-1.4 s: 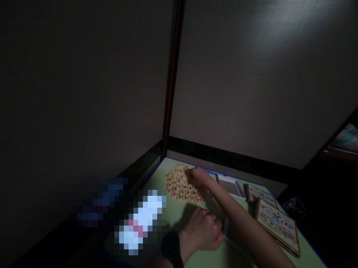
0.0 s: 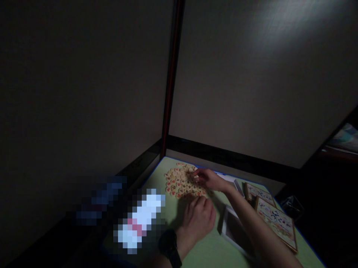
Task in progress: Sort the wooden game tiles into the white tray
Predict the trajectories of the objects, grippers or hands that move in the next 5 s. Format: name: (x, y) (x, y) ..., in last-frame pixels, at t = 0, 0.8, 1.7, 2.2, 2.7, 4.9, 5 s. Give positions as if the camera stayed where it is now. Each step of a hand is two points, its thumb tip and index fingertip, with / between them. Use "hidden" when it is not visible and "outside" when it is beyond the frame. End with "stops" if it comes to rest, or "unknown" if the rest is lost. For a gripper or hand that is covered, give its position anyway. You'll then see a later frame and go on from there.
round wooden tile with dark character: hidden (204, 199) (200, 207) (199, 205) stops
round wooden game tile: (196, 179) (214, 192) (207, 198) hidden hidden hidden hidden
left hand: (211, 208)/(211, 207) (204, 200)/(207, 199) (199, 208)/(199, 204) (204, 207)/(203, 208) (177, 173)/(178, 175) (172, 175)/(174, 177) (174, 175)/(175, 177)
right hand: (196, 181)/(192, 178) (214, 193)/(209, 189) (209, 203)/(207, 199) (200, 178)/(196, 179) unknown

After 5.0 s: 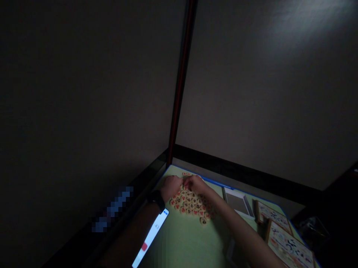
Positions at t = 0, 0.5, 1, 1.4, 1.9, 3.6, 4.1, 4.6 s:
right hand: (191, 187)/(183, 187) (190, 184)/(185, 186) (185, 181)/(180, 180) (182, 184)/(179, 184) (187, 185)/(180, 184) (191, 184)/(184, 184) stops

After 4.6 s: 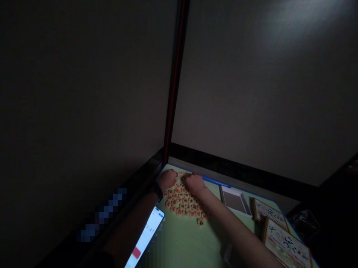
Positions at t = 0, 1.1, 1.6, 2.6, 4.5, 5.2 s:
round wooden game tile: hidden (183, 176) (198, 181) hidden hidden hidden
left hand: (174, 180)/(177, 179) (181, 176)/(182, 171) (199, 180)/(198, 176) outside outside outside
right hand: (188, 184)/(187, 184) (190, 182)/(184, 177) (200, 185)/(196, 183) (213, 196)/(206, 195) unknown

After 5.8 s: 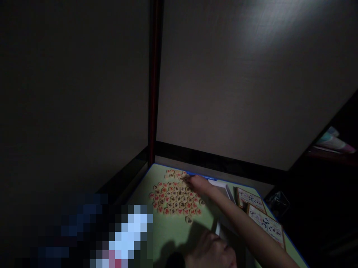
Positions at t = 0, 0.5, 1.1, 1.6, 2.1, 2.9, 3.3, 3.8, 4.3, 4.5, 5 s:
right hand: (191, 185)/(187, 187) (197, 185)/(191, 187) (184, 184)/(182, 185) (190, 184)/(185, 185) (181, 184)/(179, 185) unknown

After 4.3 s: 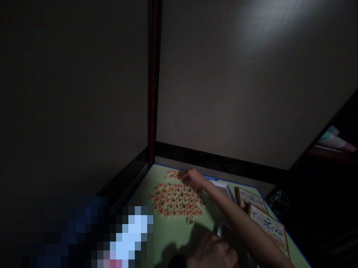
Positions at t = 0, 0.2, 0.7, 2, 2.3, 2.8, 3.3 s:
round wooden game tile: hidden hidden hidden hidden (196, 176) (195, 181) (198, 184)
right hand: (188, 181)/(180, 180) (192, 178)/(189, 178) (192, 182)/(188, 181) (192, 179)/(187, 175) (200, 179)/(194, 178) (199, 184)/(194, 184) (202, 184)/(196, 187)

